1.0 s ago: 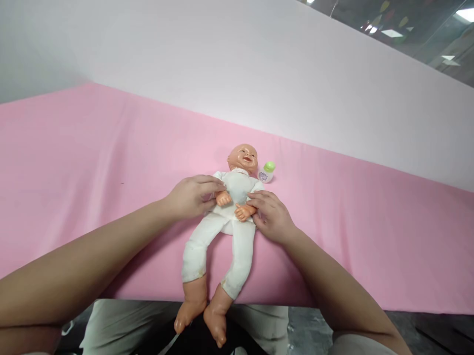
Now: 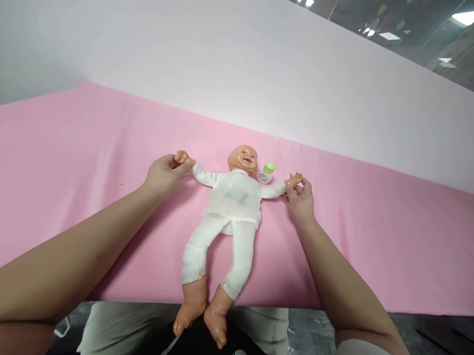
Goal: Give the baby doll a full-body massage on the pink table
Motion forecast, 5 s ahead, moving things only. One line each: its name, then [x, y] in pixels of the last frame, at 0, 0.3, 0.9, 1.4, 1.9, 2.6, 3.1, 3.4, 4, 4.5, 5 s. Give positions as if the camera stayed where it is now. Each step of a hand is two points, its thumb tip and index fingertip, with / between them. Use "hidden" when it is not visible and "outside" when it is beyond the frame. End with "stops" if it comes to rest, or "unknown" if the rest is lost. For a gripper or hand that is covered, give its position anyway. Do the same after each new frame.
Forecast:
left hand: [196, 165]/[190, 165] [219, 195]/[221, 189] [195, 169]/[190, 159] [192, 166]/[186, 159] [220, 203]/[229, 199] [184, 167]/[179, 162] [219, 196]/[225, 191] [217, 189]/[220, 182] [189, 168]/[186, 166] [219, 204]/[230, 200] [190, 172]/[181, 154]
right hand: [285, 185]/[295, 177] [258, 210]/[252, 201] [282, 189]/[293, 177] [287, 184]/[294, 179] [256, 215]/[243, 209] [287, 186]/[295, 183] [255, 212]/[248, 202] [262, 202]/[264, 188] [286, 185]/[295, 181] [252, 212]/[241, 205] [284, 187]/[296, 177]

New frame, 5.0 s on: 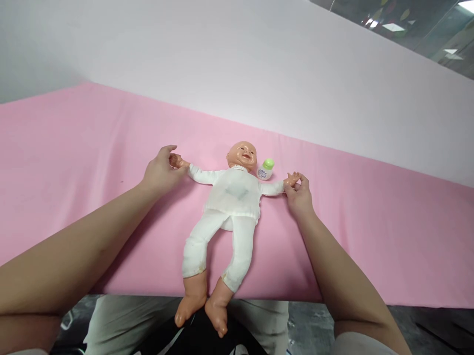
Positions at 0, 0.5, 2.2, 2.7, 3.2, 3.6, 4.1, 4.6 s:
baby doll in white clothes: [233, 204] [234, 205] [240, 206] stops
left hand: [189, 168]/[180, 150] [209, 196]/[219, 181] [229, 234]/[240, 232] [222, 199]/[234, 188] [227, 205]/[231, 187] [229, 240]/[238, 239] [220, 195]/[219, 198] [228, 220]/[230, 221]
right hand: [283, 183]/[296, 173] [286, 182]/[301, 174] [288, 177]/[297, 173] [280, 179]/[289, 171] [270, 183]/[274, 172] [288, 179]/[300, 174] [260, 189]/[255, 177] [287, 177]/[301, 164]

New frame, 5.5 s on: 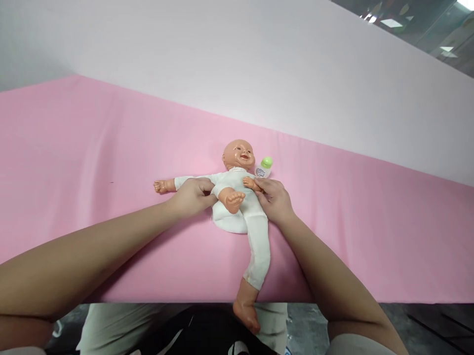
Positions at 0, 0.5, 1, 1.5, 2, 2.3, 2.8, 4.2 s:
left hand: [219, 197]/[212, 201] [222, 223]/[226, 225] [221, 208]/[218, 215] [216, 200]/[215, 207] [225, 241]/[225, 244] [212, 203]/[213, 209] [211, 202]/[212, 208] [218, 210]/[214, 217]
right hand: [257, 191]/[252, 181] [286, 180]/[296, 173] [281, 178]/[289, 166] [262, 186]/[264, 172] [287, 180]/[295, 175] [279, 179]/[288, 166] [271, 183]/[273, 170] [283, 179]/[291, 167]

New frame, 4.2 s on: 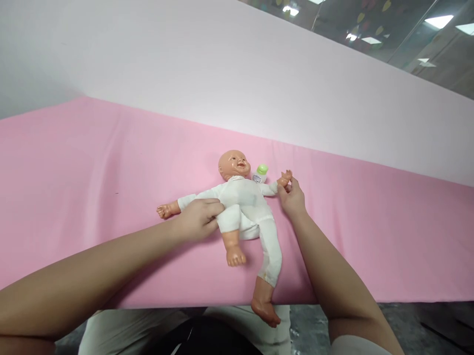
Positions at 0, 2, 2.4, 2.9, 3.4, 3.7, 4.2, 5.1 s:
baby doll in white clothes: [244, 210] [230, 211] [231, 212] [230, 213] [225, 212] [230, 210] [229, 210] [233, 208]
left hand: [220, 216]/[217, 223] [220, 194]/[207, 172] [218, 198]/[225, 193] [218, 200]/[227, 192] [191, 175]/[177, 160] [212, 188]/[193, 152] [224, 206]/[228, 181] [216, 191]/[212, 165]
right hand: [279, 185]/[286, 173] [248, 217]/[242, 202] [237, 244]/[237, 212] [233, 255]/[233, 224] outside/[229, 302] [228, 328]/[223, 293] [235, 235]/[236, 214] [230, 289]/[231, 263]

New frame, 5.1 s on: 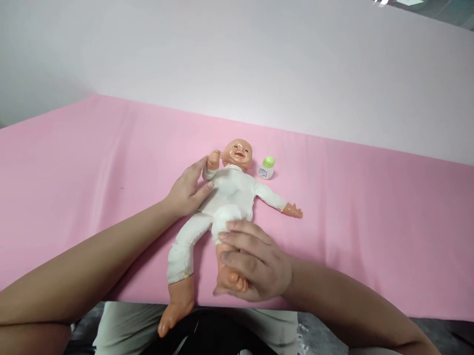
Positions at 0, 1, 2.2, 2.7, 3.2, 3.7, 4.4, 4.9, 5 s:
left hand: [213, 184]/[209, 157] [182, 158]/[190, 162] [183, 158]/[181, 160] [205, 174]/[205, 158] [215, 185]/[224, 172] unknown
right hand: [216, 293]/[217, 265] [205, 340]/[216, 290] [209, 348]/[225, 285] [211, 335]/[218, 277] [227, 233]/[225, 210] [214, 347]/[219, 291] [229, 228]/[230, 202] [214, 316]/[221, 269] [213, 335]/[223, 280]

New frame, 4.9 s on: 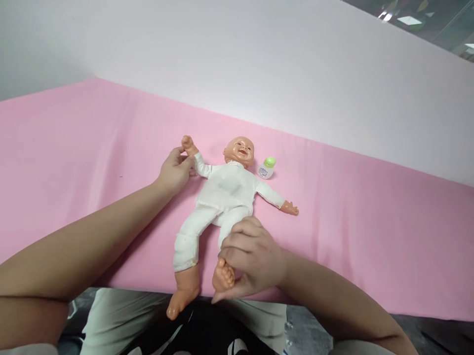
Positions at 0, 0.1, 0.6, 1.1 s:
left hand: [194, 156]/[191, 150] [191, 154]/[185, 151] [209, 171]/[211, 157] [215, 183]/[226, 171]
right hand: [214, 304]/[222, 261] [212, 322]/[223, 271] [222, 275]/[229, 246] [234, 220]/[236, 197]

